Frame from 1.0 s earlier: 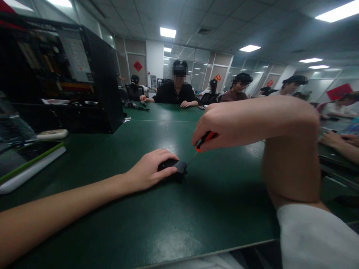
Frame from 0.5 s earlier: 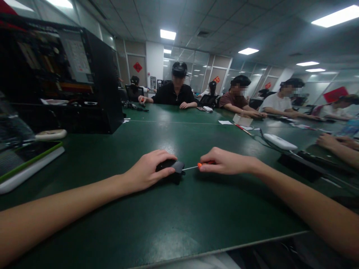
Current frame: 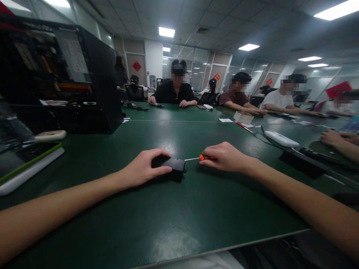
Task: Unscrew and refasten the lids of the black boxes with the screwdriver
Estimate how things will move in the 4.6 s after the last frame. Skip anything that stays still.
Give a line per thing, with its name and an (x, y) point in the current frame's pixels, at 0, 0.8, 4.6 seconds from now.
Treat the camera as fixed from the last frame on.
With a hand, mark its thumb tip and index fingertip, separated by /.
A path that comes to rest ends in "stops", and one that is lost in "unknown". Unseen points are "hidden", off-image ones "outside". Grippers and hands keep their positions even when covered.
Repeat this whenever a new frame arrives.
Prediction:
orange and black screwdriver: (202, 158) (184, 158) (193, 157)
black plastic box: (171, 169) (173, 170) (265, 146)
flat black box lid: (171, 163) (173, 163) (266, 140)
right hand: (201, 165)/(204, 160) (189, 162)/(184, 157) (259, 138)/(263, 137)

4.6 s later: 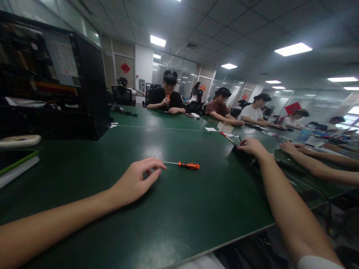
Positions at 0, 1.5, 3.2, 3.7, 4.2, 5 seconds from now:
black plastic box: (267, 169) (267, 169) (267, 169) (267, 169) (266, 170) (165, 177)
flat black box lid: (268, 165) (268, 165) (268, 165) (268, 165) (266, 165) (164, 172)
left hand: (161, 170)/(166, 170) (161, 172)/(167, 175) (162, 175)/(167, 178) (162, 172)/(166, 176) (152, 174)/(149, 189) (166, 183)/(170, 168)
right hand: (237, 146)/(240, 145) (237, 148)/(241, 146) (236, 147)/(238, 146) (249, 149)/(253, 150) (267, 168)/(269, 165) (174, 174)/(173, 169)

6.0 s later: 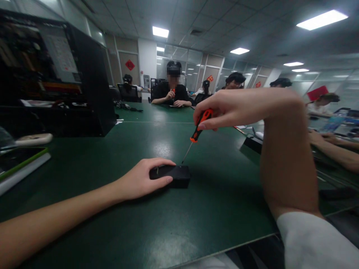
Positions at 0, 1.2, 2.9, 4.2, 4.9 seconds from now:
orange and black screwdriver: (196, 134) (183, 146) hidden (198, 153) (196, 167)
black plastic box: (172, 177) (172, 177) (164, 179) stops
flat black box lid: (172, 172) (172, 172) (164, 173) stops
right hand: (200, 131)/(195, 127) (187, 146)/(183, 145) unknown

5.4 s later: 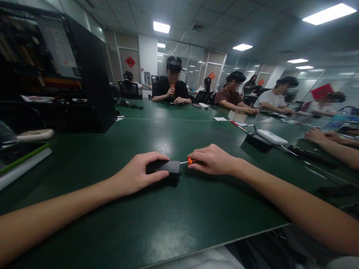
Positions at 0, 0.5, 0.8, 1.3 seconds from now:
orange and black screwdriver: (191, 161) (182, 163) (185, 158) (180, 160)
left hand: (169, 172)/(170, 163) (165, 172)/(168, 161) (163, 172)/(165, 161) (159, 172)/(162, 160)
right hand: (190, 168)/(188, 162) (184, 164)/(183, 159) (186, 160)/(186, 157) (181, 163)/(181, 159)

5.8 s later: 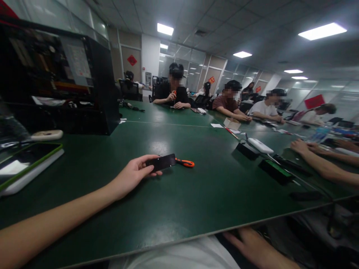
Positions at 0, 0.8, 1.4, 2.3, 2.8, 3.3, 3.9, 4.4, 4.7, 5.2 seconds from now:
black plastic box: (247, 152) (247, 152) (247, 152) (247, 152) (247, 152) (247, 152) (248, 152) (200, 154) (169, 174) (170, 174)
flat black box lid: (248, 148) (248, 148) (248, 148) (248, 148) (248, 148) (248, 148) (249, 148) (200, 147) (168, 169) (170, 169)
flat black box lid: (161, 162) (164, 175) (282, 164) (277, 166) (277, 167) (271, 161) stops
left hand: (160, 166)/(162, 158) (163, 178)/(165, 172) (163, 189)/(169, 189) (164, 193)/(169, 198) (164, 194)/(168, 200) (164, 195)/(169, 203) (163, 190)/(163, 202) (157, 171)/(160, 169) (154, 171)/(155, 162) (156, 175)/(157, 162)
right hand: (231, 237)/(229, 231) (169, 175)/(156, 174) (276, 164)/(277, 162) (272, 161)/(270, 159) (274, 161)/(270, 158) (301, 190)/(313, 210) (246, 148)/(249, 147) (203, 152)/(208, 151) (171, 179)/(175, 172) (183, 166)/(181, 159)

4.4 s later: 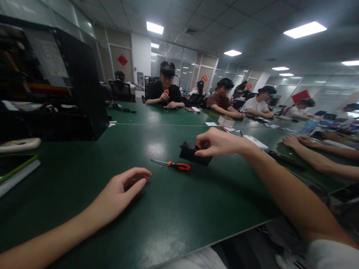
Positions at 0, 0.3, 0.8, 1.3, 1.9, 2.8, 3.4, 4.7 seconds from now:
orange and black screwdriver: (174, 165) (174, 165) (173, 163) (180, 139) (179, 141) (178, 146) (178, 147) (169, 142)
black plastic box: (195, 155) (163, 180) (163, 179) (164, 179) (163, 180) (164, 181) (163, 180) (162, 182)
flat black box lid: (195, 149) (161, 174) (163, 174) (165, 174) (163, 175) (163, 176) stops
left hand: (148, 178)/(152, 175) (145, 179)/(146, 168) (146, 183)/(149, 167) (160, 178)/(161, 167) (166, 179)/(167, 169) (166, 179)/(168, 170) (164, 180)/(167, 170) (164, 182)/(166, 172)
right hand: (197, 154)/(203, 152) (164, 186)/(168, 177) (177, 169)/(175, 162) (175, 136)/(178, 133) (174, 136)/(177, 134) (173, 142)/(178, 141) (174, 144)/(178, 142) (155, 129)/(169, 129)

